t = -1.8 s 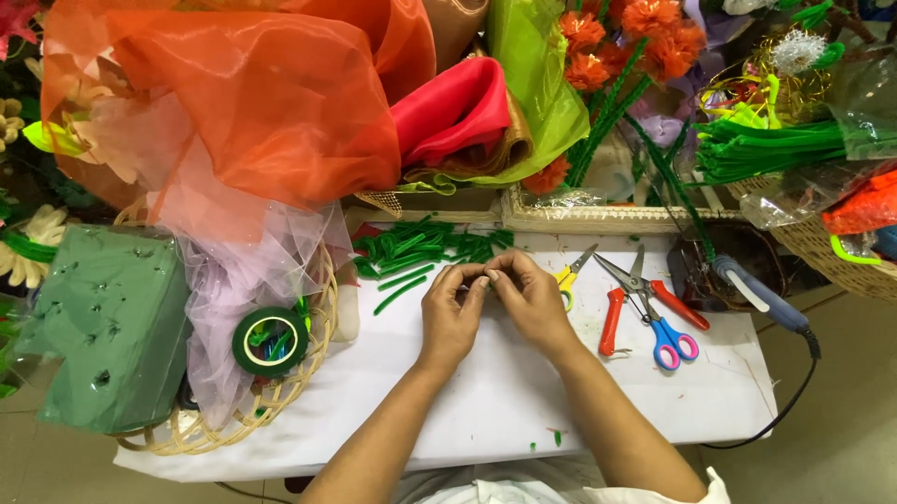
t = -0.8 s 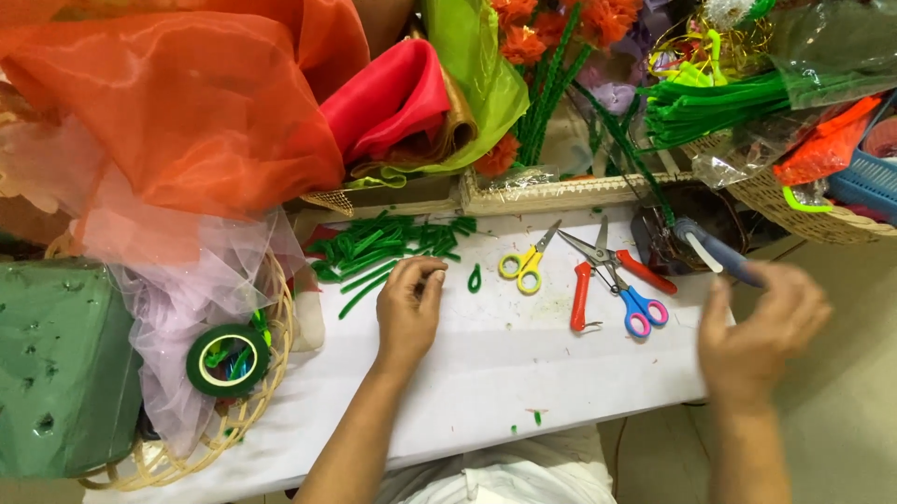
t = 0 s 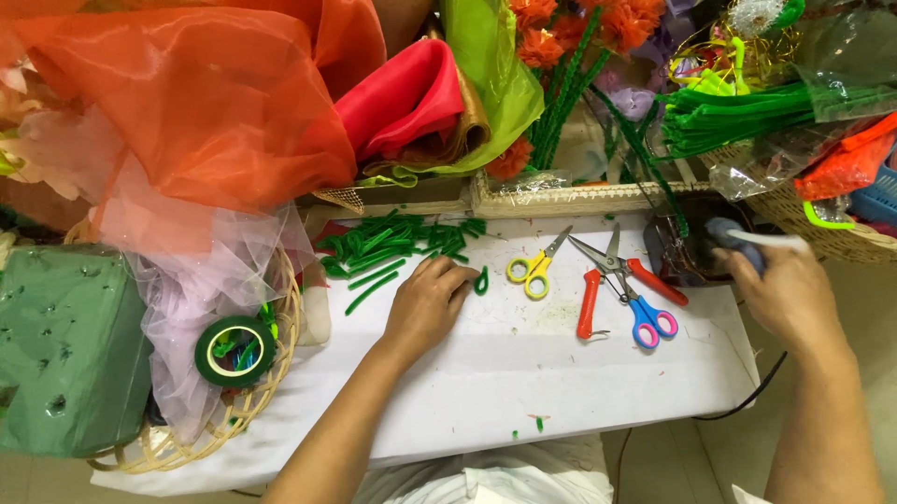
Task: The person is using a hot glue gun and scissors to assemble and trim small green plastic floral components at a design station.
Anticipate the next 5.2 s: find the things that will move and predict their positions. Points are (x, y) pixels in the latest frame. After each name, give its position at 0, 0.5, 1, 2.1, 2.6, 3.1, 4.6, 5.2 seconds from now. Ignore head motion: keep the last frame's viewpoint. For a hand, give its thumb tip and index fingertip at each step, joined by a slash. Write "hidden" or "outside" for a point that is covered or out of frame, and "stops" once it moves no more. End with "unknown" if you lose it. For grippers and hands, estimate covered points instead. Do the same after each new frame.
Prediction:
blue-gray hot glue gun: (739, 245) (710, 294) (690, 295) (541, 314) (535, 324) (533, 321) (534, 327) (533, 336)
small yellow-handled scissors: (540, 265) (540, 265) (564, 265) (555, 262) stops
left hand: (471, 286)/(474, 275) (481, 287)/(500, 261) (520, 304)/(544, 284) (456, 292)/(478, 276) (455, 294)/(476, 282) (456, 294)/(475, 283) (456, 296)/(475, 287) (457, 298)/(475, 292)
right hand: (724, 254)/(735, 243) (691, 316)/(714, 295) (666, 319)/(690, 302) (531, 339)/(539, 338) (527, 346)/(536, 346) (522, 344)/(542, 347) (523, 350)/(545, 354) (525, 359)/(550, 362)

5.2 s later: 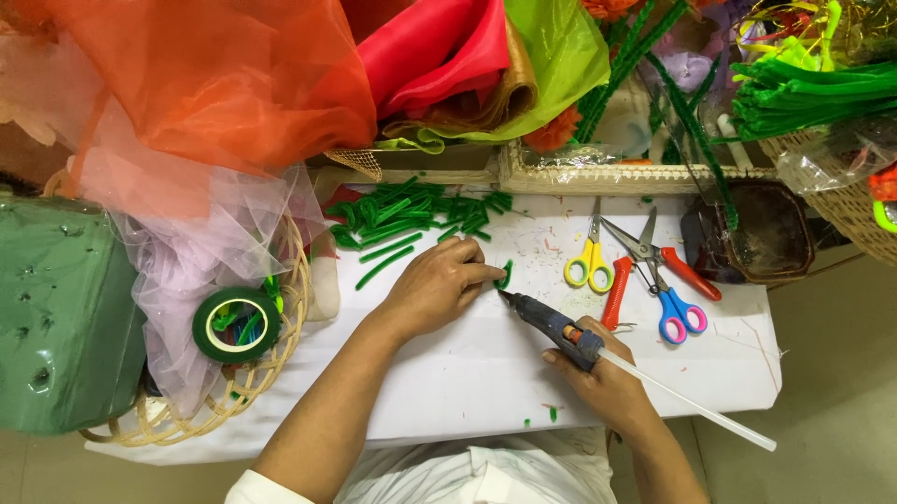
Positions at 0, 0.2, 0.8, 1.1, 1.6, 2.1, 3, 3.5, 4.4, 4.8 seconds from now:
blue-gray hot glue gun: (558, 328) (563, 325) (557, 327) (559, 323) (555, 328) (584, 318) (571, 306) stops
right hand: (547, 351)/(573, 357) (552, 348)/(571, 353) (547, 349)/(576, 357) (548, 347)/(570, 352) (543, 349)/(571, 354) (572, 347)/(583, 337) (560, 331)/(570, 322) (561, 331)/(570, 334) stops

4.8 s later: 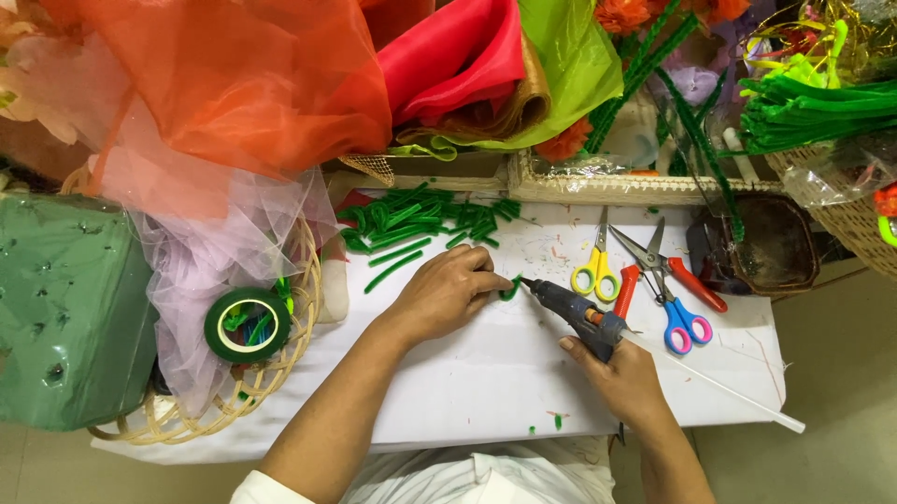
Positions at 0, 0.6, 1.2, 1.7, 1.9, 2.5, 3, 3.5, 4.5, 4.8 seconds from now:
blue-gray hot glue gun: (580, 314) (596, 307) (813, 276) (775, 258) (766, 264) (776, 278) stops
short green pipe cleaner piece: hidden hidden (489, 243) (489, 243) (489, 243) (500, 268) (504, 274) (506, 263) (530, 263) (519, 280)
left hand: (490, 293)/(509, 287) (491, 294)/(510, 289) (488, 288)/(509, 281) (490, 277)/(502, 268) (488, 273)/(503, 267) (495, 269)/(496, 253) (500, 273)/(501, 262) (498, 261)/(502, 249) (494, 271)/(504, 256) (503, 315)/(504, 271)
right hand: (567, 342)/(574, 342) (579, 338)/(584, 331) (782, 298)/(811, 317) (751, 273)/(775, 276) (742, 285)/(762, 262) (626, 317)/(633, 309) (509, 265)/(510, 267) (573, 235)/(565, 244) (545, 251)/(542, 256) (527, 273)/(527, 275)

